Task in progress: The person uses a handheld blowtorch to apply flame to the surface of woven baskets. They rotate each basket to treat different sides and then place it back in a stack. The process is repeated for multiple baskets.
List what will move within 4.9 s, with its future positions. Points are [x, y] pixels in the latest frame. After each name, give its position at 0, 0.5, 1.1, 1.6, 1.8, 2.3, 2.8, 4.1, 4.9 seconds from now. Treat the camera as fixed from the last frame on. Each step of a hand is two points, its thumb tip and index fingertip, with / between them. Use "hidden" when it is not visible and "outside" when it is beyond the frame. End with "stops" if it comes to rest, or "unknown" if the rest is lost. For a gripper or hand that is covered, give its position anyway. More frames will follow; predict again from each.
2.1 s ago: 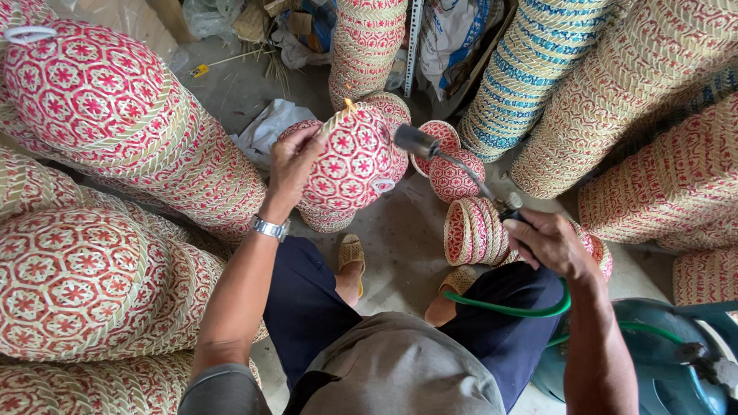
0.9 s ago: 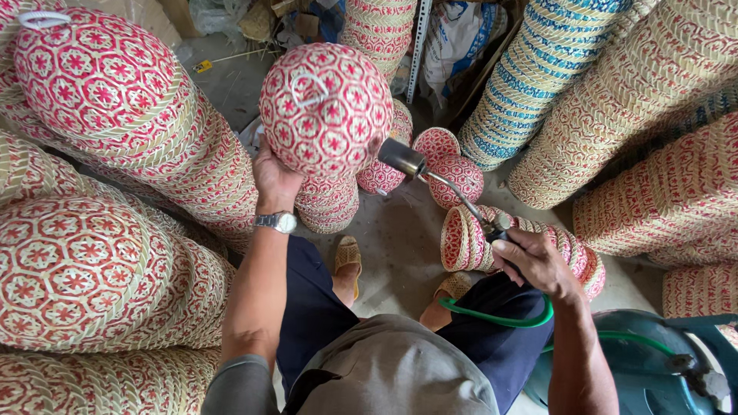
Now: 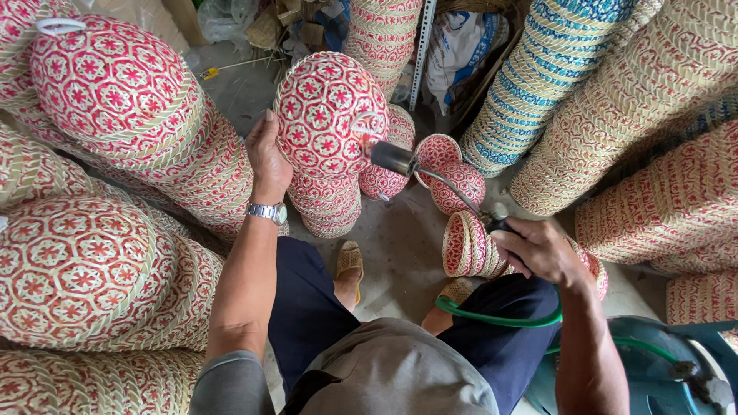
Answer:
gas blowtorch with green hose: [446, 184] [456, 174] [446, 155] [469, 181] [484, 147] [457, 193] [466, 184] [494, 169] [484, 153]
red patterned woven dome basket with white loop: [331, 115] [331, 122] [352, 133] [342, 117] [355, 130] [340, 110] [323, 100] [318, 147] [321, 149]
left hand: [268, 118]/[279, 117] [277, 120]/[283, 115] [320, 133]/[327, 133] [287, 124]/[301, 112] [297, 123]/[306, 122] [289, 130]/[301, 122] [279, 121]/[292, 105] [298, 131]/[284, 116] [326, 145]/[308, 116]
right hand: [494, 234]/[502, 252] [493, 225]/[501, 243] [487, 206]/[492, 217] [502, 225]/[503, 238] [517, 200]/[522, 221] [493, 233]/[497, 253] [498, 233]/[506, 254] [510, 229]/[505, 241] [497, 207]/[493, 225]

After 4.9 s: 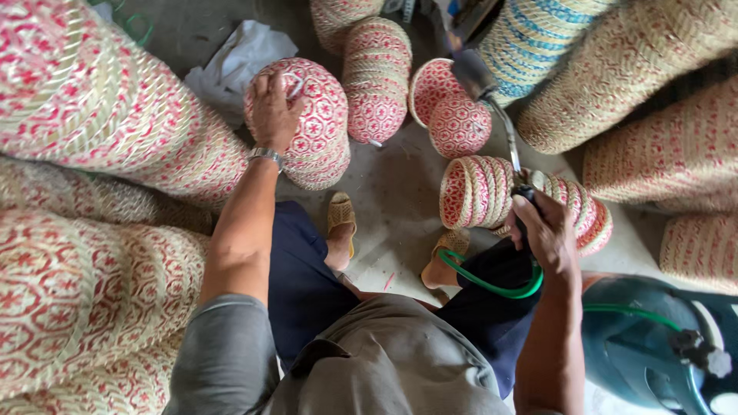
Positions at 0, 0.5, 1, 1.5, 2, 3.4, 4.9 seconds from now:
gas blowtorch with green hose: [507, 127] [509, 108] [497, 110] [495, 113] [508, 119] [499, 175] [477, 199]
red patterned woven dome basket with white loop: [300, 107] [289, 137] stops
red patterned woven dome basket with white loop: [454, 194] [454, 194] [444, 188] [414, 204] [399, 166] [310, 79] [312, 76]
short nested stack of red woven baskets: hidden [494, 182] [499, 176] [475, 198] [420, 203] [409, 290] [409, 290]
left hand: [306, 102]/[280, 65] [433, 211]/[428, 201] [457, 196]/[456, 200] [446, 205]/[441, 199] [428, 196]/[420, 192] [196, 82]/[233, 65] [223, 61]/[243, 86]
right hand: [518, 198]/[510, 218] [505, 176]/[504, 187] [496, 175]/[496, 182] [498, 180]/[499, 185] [504, 182]/[504, 191] [531, 252]/[533, 276] [521, 271]/[518, 290]

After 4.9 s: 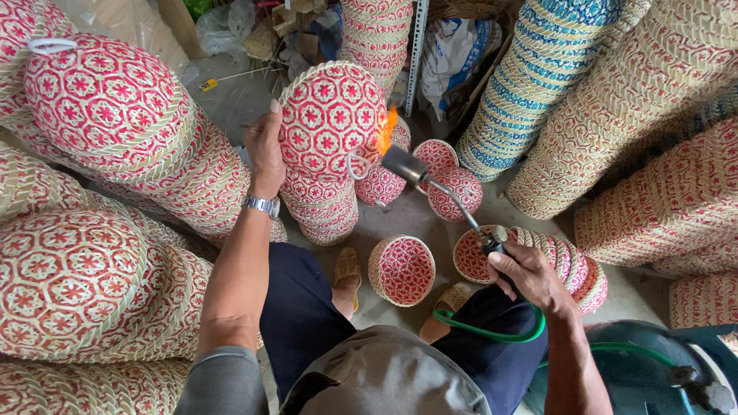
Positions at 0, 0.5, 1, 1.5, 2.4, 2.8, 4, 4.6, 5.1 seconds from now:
gas blowtorch with green hose: [452, 198] [462, 179] [457, 159] [422, 198] [455, 194] [488, 169] [459, 151] [432, 114] [473, 116]
red patterned woven dome basket with white loop: [331, 121] [340, 130] [349, 131] [348, 114] [341, 108] [352, 131] [327, 105] [371, 123] [398, 162]
left hand: [273, 106]/[284, 123] [294, 112]/[291, 140] [308, 122]/[319, 132] [302, 128]/[313, 116] [280, 129]/[290, 117] [289, 125]/[298, 122] [336, 150]/[346, 138] [367, 193]/[377, 182] [408, 230]/[419, 213]
right hand: [490, 252]/[492, 271] [492, 234]/[499, 257] [493, 220]/[503, 228] [463, 251]/[473, 249] [488, 245]/[494, 262] [522, 218]/[521, 240] [503, 207]/[511, 218] [465, 171]/[474, 176] [450, 185]/[462, 194]

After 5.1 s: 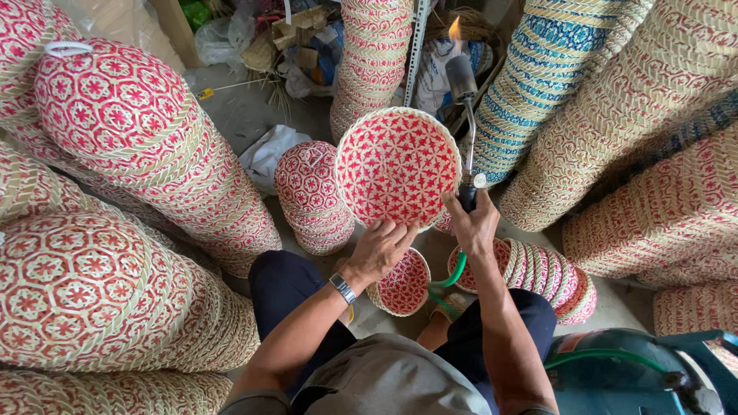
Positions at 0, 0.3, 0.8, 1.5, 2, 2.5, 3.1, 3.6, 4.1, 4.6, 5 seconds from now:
gas blowtorch with green hose: [472, 127] [480, 134] [405, 199] [462, 164] [456, 148] [440, 171] [408, 202] [381, 224] [392, 201] [424, 218] [402, 214]
red patterned woven dome basket with white loop: [398, 169] [410, 203] [381, 187] [374, 179] [404, 227] [392, 208] [374, 182] [360, 168] [349, 162] [342, 164] [364, 173]
left hand: [406, 236]/[418, 220] [376, 213]/[343, 184] [345, 210]/[344, 198] [352, 220]/[344, 205] [338, 209]/[339, 195] [348, 221]/[353, 208] [349, 221]/[334, 198] [344, 217]/[324, 193] [338, 214]/[310, 188] [335, 214]/[312, 191] [344, 216]/[330, 201]
right hand: [449, 193]/[460, 202] [467, 202]/[477, 208] [437, 250]/[451, 245] [444, 223]/[457, 234] [457, 211]/[468, 214] [461, 229]/[463, 232] [430, 250]/[443, 250] [410, 263]/[415, 255] [410, 244]/[424, 246] [444, 265]/[450, 273] [423, 262]/[430, 263]

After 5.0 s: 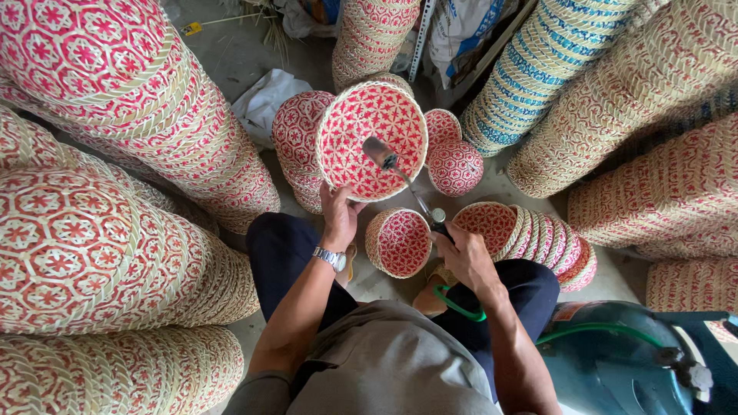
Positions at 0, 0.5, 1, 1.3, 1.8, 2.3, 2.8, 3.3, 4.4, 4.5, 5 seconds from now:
gas blowtorch with green hose: [412, 188] [461, 190] [445, 196] [421, 188] [430, 205] [476, 156] [484, 147] [472, 187] [485, 147] [482, 151] [474, 146]
red patterned woven dome basket with white loop: [371, 141] [361, 140] [385, 162] [397, 163] [379, 151] [386, 179] [409, 191] [362, 149] [394, 188] [399, 199] [399, 199]
left hand: [349, 186]/[333, 169] [313, 145]/[317, 137] [338, 154]/[340, 150] [353, 163]/[352, 158] [333, 156]/[337, 156] [337, 166]/[345, 163] [371, 223]/[358, 202] [325, 175]/[316, 156] [338, 183]/[348, 180] [345, 185]/[351, 183] [414, 263]/[409, 242]
right hand: [432, 239]/[438, 241] [479, 250]/[482, 269] [463, 246]/[463, 245] [444, 240]/[453, 244] [446, 245]/[457, 243] [468, 216]/[482, 225] [460, 201]/[468, 212] [497, 239]/[495, 257] [472, 207]/[484, 213] [468, 206]/[473, 212] [462, 200]/[460, 211]

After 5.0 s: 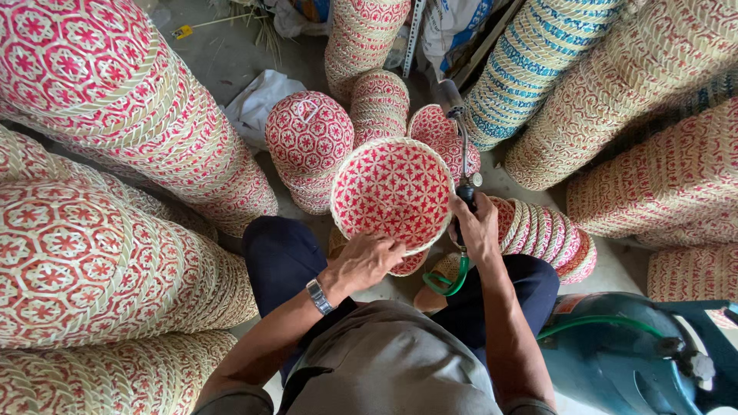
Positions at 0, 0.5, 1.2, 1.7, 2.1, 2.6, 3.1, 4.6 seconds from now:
gas blowtorch with green hose: [465, 141] [471, 167] [502, 155] [503, 161] [502, 161] [505, 163] [503, 155] [335, 66]
red patterned woven dome basket with white loop: [392, 196] [342, 132] [288, 92] [302, 116] [307, 120] [308, 115] [298, 113] [293, 123]
left hand: [409, 260]/[403, 239] [283, 152]/[292, 144] [245, 127]/[254, 114] [268, 141]/[277, 133] [299, 121]/[260, 108] [314, 99]/[308, 95] [315, 123]/[292, 82] [343, 200]/[323, 177]
right hand: [454, 195]/[453, 206] [503, 225]/[501, 246] [504, 218]/[493, 227] [507, 222]/[496, 233] [505, 221]/[495, 233] [505, 221]/[496, 236] [504, 212]/[495, 228] [363, 81]/[391, 99]

